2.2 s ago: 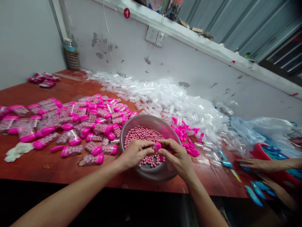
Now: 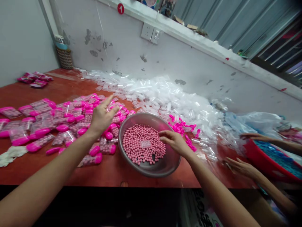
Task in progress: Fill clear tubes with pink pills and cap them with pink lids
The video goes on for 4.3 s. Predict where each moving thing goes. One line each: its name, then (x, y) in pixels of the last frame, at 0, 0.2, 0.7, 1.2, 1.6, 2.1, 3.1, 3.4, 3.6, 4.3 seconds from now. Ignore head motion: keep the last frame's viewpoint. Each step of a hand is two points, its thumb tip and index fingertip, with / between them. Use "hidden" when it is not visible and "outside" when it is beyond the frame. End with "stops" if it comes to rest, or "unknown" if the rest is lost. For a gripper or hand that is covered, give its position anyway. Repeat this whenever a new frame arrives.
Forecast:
clear plastic tube: (145, 144) (146, 144) (149, 147) (149, 145) (150, 142) (152, 138) (151, 140) (151, 141) (156, 139) (156, 144)
pink flip lid: hidden hidden hidden hidden hidden hidden hidden (197, 130) (197, 132) (164, 143)
left hand: (120, 106)/(117, 94) (134, 126)/(136, 118) (139, 132)/(142, 127) (139, 133)/(142, 129) (137, 132)/(141, 128) (155, 143)/(156, 142) unknown
right hand: (160, 137)/(158, 134) (151, 145)/(147, 140) (149, 151)/(148, 145) (157, 162)/(156, 159) (139, 156)/(139, 152) (155, 144)/(154, 135) (191, 129)/(193, 129) (195, 130)/(195, 129) (194, 133)/(193, 128) (165, 142)/(164, 136)

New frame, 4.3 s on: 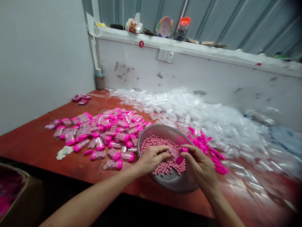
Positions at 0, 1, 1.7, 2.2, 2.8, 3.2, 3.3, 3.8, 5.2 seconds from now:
clear plastic tube: (173, 154) (168, 158) (167, 161) (166, 154) (168, 159) (148, 122) hidden hidden hidden
pink flip lid: (182, 154) (174, 158) (172, 161) (176, 156) (173, 158) (153, 118) hidden hidden hidden
left hand: (173, 155)/(178, 156) (170, 158)/(174, 162) (168, 160)/(173, 162) (167, 152)/(171, 148) (169, 158)/(173, 155) (151, 123)/(147, 116) (145, 120)/(141, 112) (158, 145)/(158, 138) (157, 143)/(160, 139)
right hand: (182, 154)/(181, 148) (175, 162)/(172, 155) (175, 166)/(170, 158) (186, 161)/(182, 153) (173, 152)/(169, 151) (203, 151)/(194, 146) (225, 161)/(220, 157) (233, 166)/(223, 158) (157, 166)/(158, 161)

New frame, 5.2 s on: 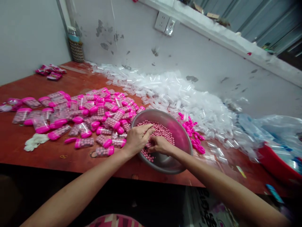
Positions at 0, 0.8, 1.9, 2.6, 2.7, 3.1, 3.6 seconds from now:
clear plastic tube: hidden (170, 140) (167, 139) (169, 141) (167, 142) (163, 147) (169, 145)
pink flip lid: hidden hidden hidden (175, 139) (172, 140) (168, 146) (178, 146)
left hand: (153, 129)/(155, 125) (169, 141)/(171, 141) (173, 140)/(163, 133) (171, 144)/(175, 139) (170, 144)/(175, 141) (166, 146)/(170, 150) (171, 144)/(175, 140)
right hand: (150, 151)/(151, 145) (174, 145)/(171, 138) (194, 141)/(194, 139) (178, 143)/(175, 135) (175, 144)/(171, 137) (171, 150)/(167, 148) (189, 148)/(182, 141)

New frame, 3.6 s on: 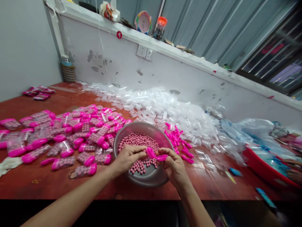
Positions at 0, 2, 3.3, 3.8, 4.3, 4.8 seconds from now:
clear plastic tube: hidden (206, 158) (146, 148) (140, 149) (140, 150) (146, 154)
pink flip lid: hidden hidden hidden hidden (197, 156) (171, 150)
left hand: (148, 154)/(153, 149) (140, 144)/(140, 138) (140, 145)/(144, 138) (146, 149)/(147, 145) (149, 150)/(147, 146) (151, 154)/(154, 152)
right hand: (164, 157)/(160, 150) (204, 159)/(208, 153) (144, 153)/(144, 143) (174, 153)/(172, 150) unknown

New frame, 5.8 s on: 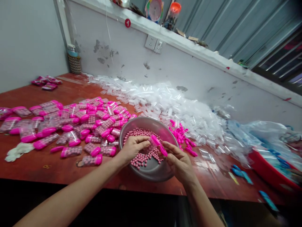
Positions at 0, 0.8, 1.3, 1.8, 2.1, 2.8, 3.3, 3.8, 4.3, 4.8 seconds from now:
clear plastic tube: (151, 143) (145, 147) hidden hidden hidden hidden hidden hidden hidden hidden
clear plastic tube: hidden hidden (209, 154) (215, 153) (170, 152) (160, 146) (151, 142) (151, 143) (150, 143) (152, 147)
pink flip lid: hidden hidden hidden hidden hidden hidden hidden hidden (192, 151) (179, 149)
right hand: (167, 153)/(164, 142) (164, 141)/(157, 139) (214, 152)/(214, 151) (211, 152)/(215, 150) (174, 158)/(171, 150) (141, 158)/(141, 155) (150, 148)/(149, 140) (190, 147)/(187, 145) (196, 153)/(194, 152) (184, 147)/(179, 145)

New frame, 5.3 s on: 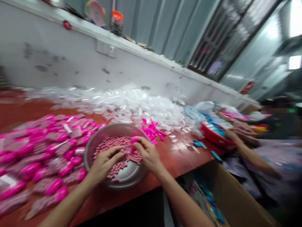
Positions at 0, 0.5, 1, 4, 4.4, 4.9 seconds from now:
clear plastic tube: (126, 151) (122, 158) (118, 152) hidden hidden hidden
pink flip lid: (134, 142) (125, 155) (126, 149) hidden hidden hidden
clear plastic tube: hidden hidden hidden (173, 143) (144, 148) hidden
left hand: (125, 153)/(128, 150) (122, 157)/(128, 158) (119, 152)/(125, 146) (118, 154)/(119, 150) (112, 149)/(114, 144) (107, 149)/(112, 145)
right hand: (134, 145)/(130, 141) (129, 159)/(127, 157) (132, 155)/(129, 146) (174, 145)/(173, 143) (147, 152)/(145, 145) (126, 172)/(126, 166)

